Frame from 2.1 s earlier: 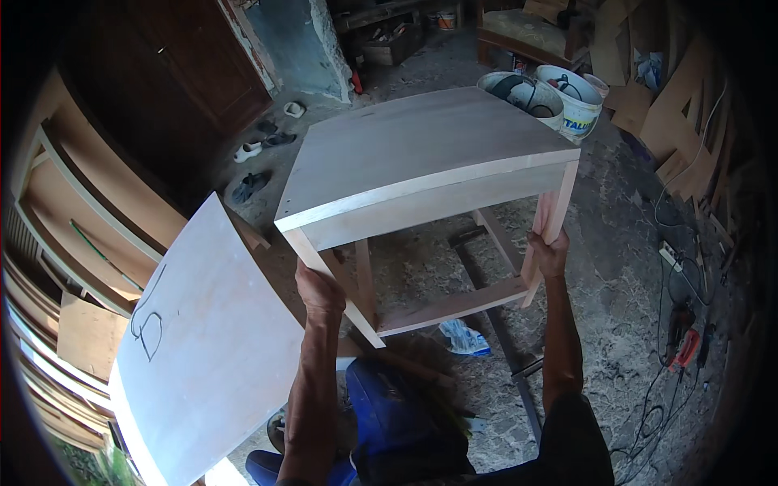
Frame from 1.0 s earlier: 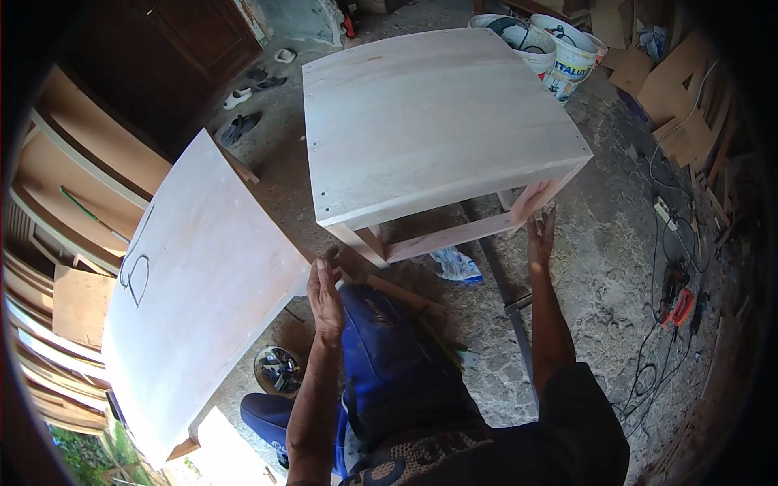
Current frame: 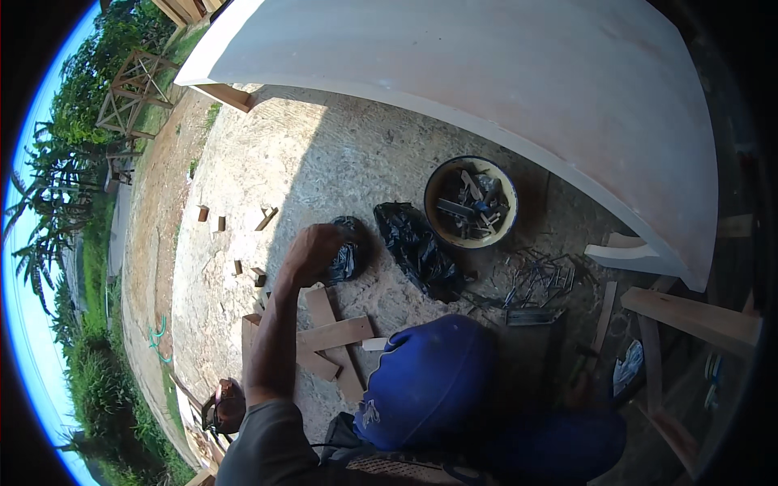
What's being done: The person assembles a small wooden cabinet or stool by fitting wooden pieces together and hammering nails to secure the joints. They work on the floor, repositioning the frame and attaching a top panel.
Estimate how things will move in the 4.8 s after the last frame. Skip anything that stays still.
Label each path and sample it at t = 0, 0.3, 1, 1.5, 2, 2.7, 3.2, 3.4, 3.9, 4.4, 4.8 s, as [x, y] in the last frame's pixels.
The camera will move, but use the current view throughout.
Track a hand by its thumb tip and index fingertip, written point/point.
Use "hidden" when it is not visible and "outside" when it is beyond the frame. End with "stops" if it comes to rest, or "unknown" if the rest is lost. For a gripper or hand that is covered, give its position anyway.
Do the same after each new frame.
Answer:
hammer with green handle: [582, 371] [585, 354] [604, 368] [600, 408] [627, 484] hidden hidden hidden hidden hidden hidden
left hand: [343, 241]/[343, 240] [334, 256]/[329, 250] [338, 246]/[340, 235] [626, 296]/[644, 291] unknown
right hand: [565, 378]/[573, 372] [563, 366]/[572, 362] [566, 343]/[577, 338] [559, 379]/[564, 373] [605, 449]/[604, 450] unknown

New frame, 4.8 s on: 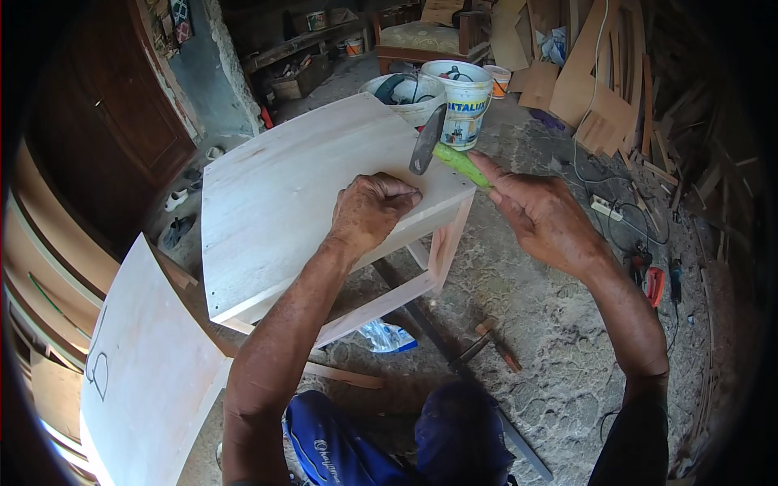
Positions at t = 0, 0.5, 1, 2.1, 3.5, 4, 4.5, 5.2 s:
hammer with green handle: [457, 162] [464, 140] [451, 182] [505, 68] [453, 168] [461, 170] [469, 171] [395, 141]
left hand: [412, 201]/[413, 197] [412, 201]/[415, 196] [395, 198]/[401, 194] [383, 197]/[389, 190] [262, 429]/[267, 432] [290, 462]/[292, 463] outside outside
right hand: [500, 202]/[476, 150] [505, 187]/[486, 127] [501, 212]/[468, 168] [531, 147]/[536, 74] [416, 135]/[417, 117] unknown

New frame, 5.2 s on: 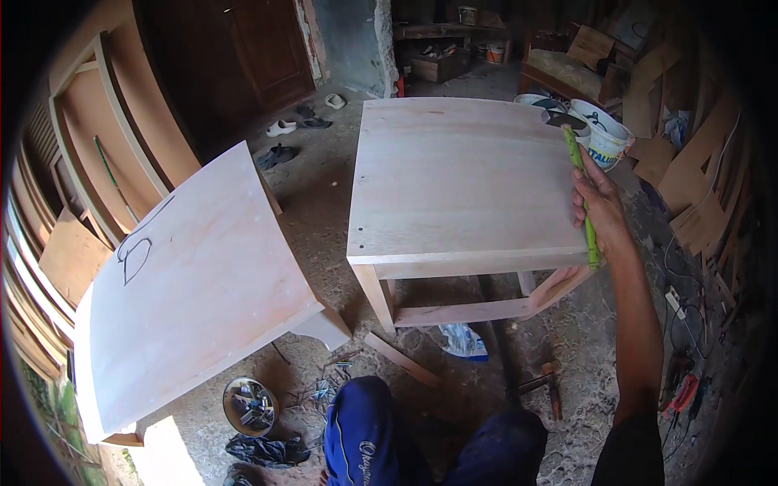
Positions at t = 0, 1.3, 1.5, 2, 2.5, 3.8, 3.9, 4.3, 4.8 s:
hammer with green handle: [576, 164] [586, 170] [589, 168] [506, 208] [477, 226] [506, 222] [497, 229] [523, 160] [502, 215]
left hand: [246, 465]/[241, 466] [413, 232]/[408, 235] [420, 230]/[413, 232] [416, 231]/[412, 231] [424, 239]/[418, 234] [363, 227]/[344, 198] [362, 236]/[346, 206] [362, 233]/[354, 203] [366, 230]/[361, 201]
right hand: [574, 171]/[576, 148] [576, 169]/[579, 146] [582, 171]/[582, 147] [533, 251]/[515, 193] [526, 253]/[498, 200] [525, 259]/[508, 196] [523, 263]/[505, 203] [555, 232]/[540, 158] [549, 255]/[536, 188]

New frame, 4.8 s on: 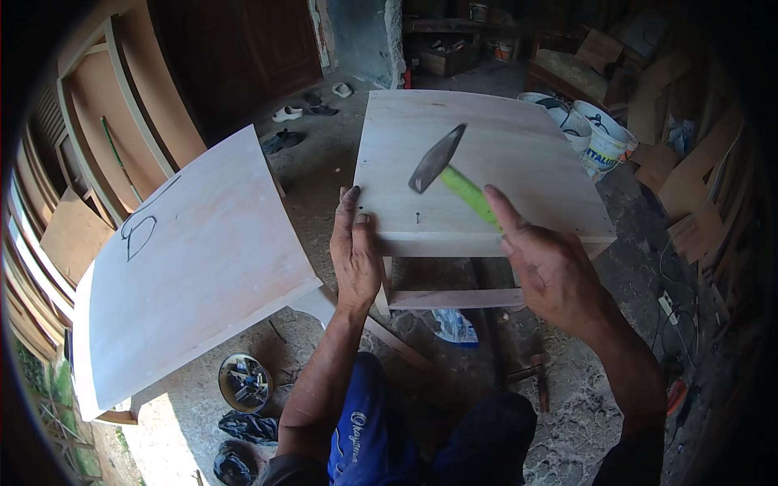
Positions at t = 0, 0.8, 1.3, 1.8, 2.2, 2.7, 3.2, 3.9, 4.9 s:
small wooden stool: [474, 170] [474, 170] [474, 170] [474, 170] [474, 170] [474, 170] [460, 199] stops
hammer with green handle: [468, 191] [467, 153] [447, 220] [487, 345] [451, 384] stops
left hand: [359, 213]/[355, 186] [354, 218]/[350, 192] [358, 218]/[357, 193] [404, 236]/[401, 203] [498, 239]/[511, 206] [384, 239]/[376, 209] [360, 197]/[343, 188] [377, 187]/[369, 186] [366, 210]/[359, 228]
right hand: [524, 237]/[511, 175] [516, 213]/[499, 148] [514, 258]/[476, 212] [483, 366]/[479, 338] [449, 391]/[447, 376] [462, 387]/[459, 374] [522, 315]/[514, 290] [510, 209]/[508, 176] [504, 227]/[503, 188]

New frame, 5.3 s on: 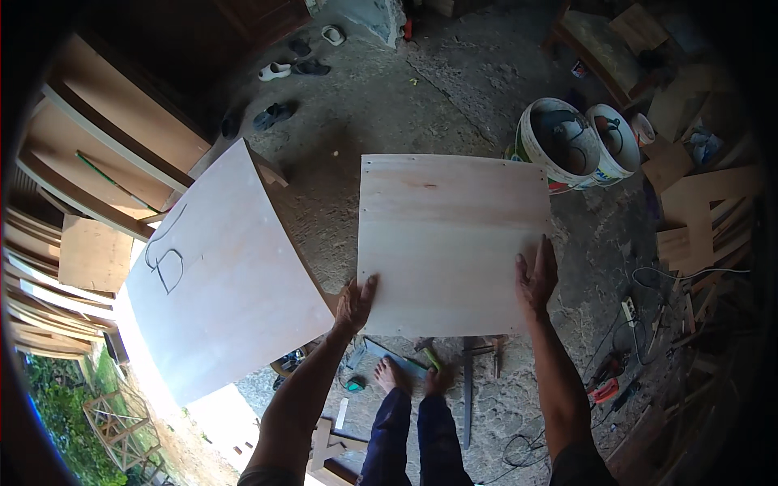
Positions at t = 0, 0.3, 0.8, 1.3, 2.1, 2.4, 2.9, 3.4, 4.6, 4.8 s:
small wooden stool: [450, 245] [453, 242] [458, 348] [438, 437] [407, 450] outside outside [218, 481] [180, 309] [193, 304]
left hand: [372, 280]/[370, 274] [377, 232]/[386, 245] [304, 367]/[327, 350] outside/[302, 475] outside outside unknown
right hand: [513, 260]/[535, 240] [540, 222]/[538, 224] [584, 368]/[571, 351] [603, 416]/[583, 401] [643, 406]/[625, 380] [690, 409]/[659, 392] unknown

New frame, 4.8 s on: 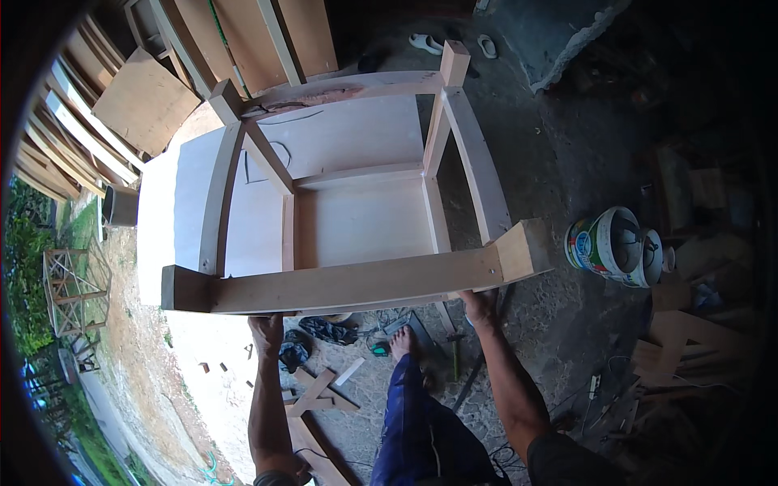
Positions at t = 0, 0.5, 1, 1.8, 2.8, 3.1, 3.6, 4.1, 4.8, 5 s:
small wooden stool: [359, 219] [363, 249] stops
metal try square: [419, 329] [419, 329] [419, 329] hidden [378, 285] [330, 259] [295, 263] [299, 266] [278, 285] [296, 351]
left hand: [278, 305]/[272, 297] [282, 315]/[272, 305] [318, 320]/[296, 315] [357, 303]/[343, 293] [372, 305]/[368, 292] [376, 321]/[377, 310] [365, 334]/[357, 321] [366, 329]/[362, 318] [344, 330]/[343, 314] [344, 321]/[359, 307]
right hand: [455, 286]/[467, 261] [442, 316]/[446, 296] [448, 314]/[460, 293] [397, 320]/[403, 324] [362, 309]/[359, 301] [353, 293]/[350, 283] [328, 297]/[324, 288] [328, 298]/[325, 288] [338, 302]/[335, 292] [356, 323]/[352, 312]

